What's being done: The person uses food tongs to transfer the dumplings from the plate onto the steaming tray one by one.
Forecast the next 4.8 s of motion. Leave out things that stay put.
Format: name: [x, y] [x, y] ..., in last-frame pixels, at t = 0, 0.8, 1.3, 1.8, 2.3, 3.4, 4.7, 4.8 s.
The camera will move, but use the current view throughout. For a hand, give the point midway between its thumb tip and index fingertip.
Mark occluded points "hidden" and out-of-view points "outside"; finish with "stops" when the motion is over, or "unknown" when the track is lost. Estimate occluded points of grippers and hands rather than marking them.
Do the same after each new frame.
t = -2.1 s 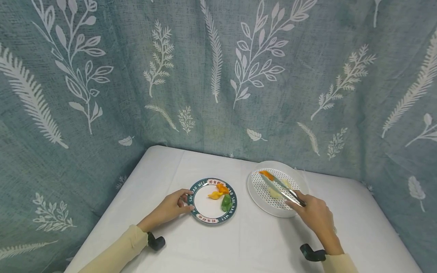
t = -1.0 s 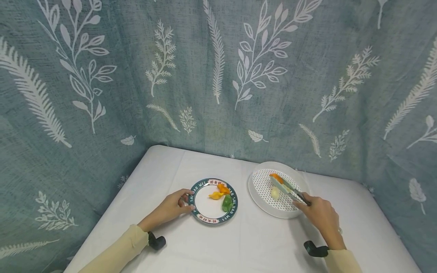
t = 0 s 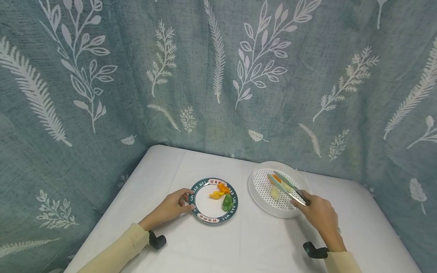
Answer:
metal tongs with green tips: [290, 190] [270, 192] [259, 198] [247, 201] [238, 203] [234, 199] [240, 195] [243, 196]
yellow dumpling: [216, 196] [216, 196] [216, 196] [216, 196] [216, 196] [217, 195] [221, 185] [221, 184]
right hand: [298, 195] [281, 196] [269, 200] [258, 204] [251, 205] [247, 201] [251, 198] [253, 197]

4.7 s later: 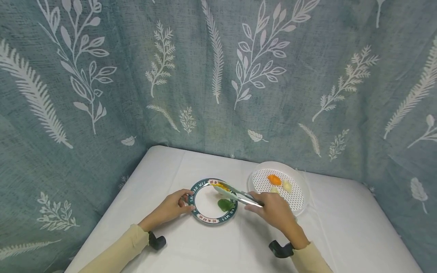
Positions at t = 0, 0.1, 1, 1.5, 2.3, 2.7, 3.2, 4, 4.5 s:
metal tongs with green tips: [239, 196] [242, 196] [263, 192] [279, 194] [286, 202] [286, 203] [285, 201] [272, 198] [258, 203]
yellow dumpling: [221, 186] [221, 185] [243, 178] [259, 179] [266, 189] [267, 192] stops
right hand: [250, 199] [253, 198] [274, 195] [289, 198] [297, 206] [297, 206] [295, 205] [282, 202] [269, 205]

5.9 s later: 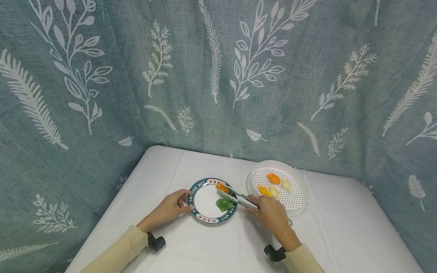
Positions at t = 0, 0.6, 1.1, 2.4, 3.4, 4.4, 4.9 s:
metal tongs with green tips: [239, 199] [244, 200] [252, 196] [295, 202] [305, 204] [302, 200] [286, 200]
orange dumpling: [223, 188] [226, 186] [233, 183] [277, 185] [286, 188] [281, 189] [281, 189]
right hand: [251, 202] [255, 202] [263, 200] [303, 207] [313, 208] [310, 205] [295, 205]

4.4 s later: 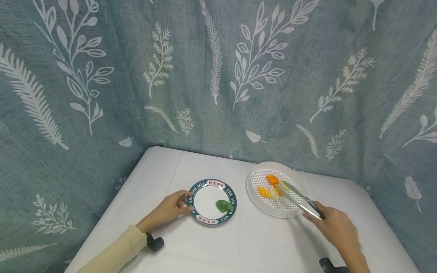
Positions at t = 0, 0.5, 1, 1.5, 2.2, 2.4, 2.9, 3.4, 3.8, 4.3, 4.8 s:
metal tongs with green tips: [301, 201] [285, 201] [267, 208] [252, 213] [244, 214] [243, 214] [242, 213] [245, 210] [249, 205] [262, 196] [272, 188]
green dumpling: [223, 206] [223, 206] [223, 206] [223, 206] [223, 206] [223, 205] [223, 205] [227, 201] [230, 195] [241, 185] [255, 176]
right hand: [309, 206] [295, 206] [277, 210] [264, 215] [256, 217] [254, 217] [252, 217] [257, 212] [261, 208] [272, 201] [283, 194]

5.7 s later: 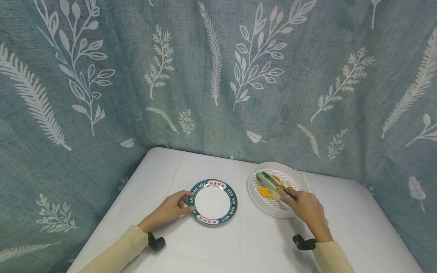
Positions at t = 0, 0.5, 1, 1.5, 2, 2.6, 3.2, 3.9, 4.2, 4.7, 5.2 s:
metal tongs with green tips: [277, 187] [277, 188] [279, 189] [281, 189] [280, 191] [275, 195] [262, 209] [253, 222] [251, 224] stops
right hand: [287, 191] [287, 192] [289, 193] [290, 194] [290, 197] [284, 200] [271, 212] [263, 224] [261, 226] [260, 227] [260, 230]

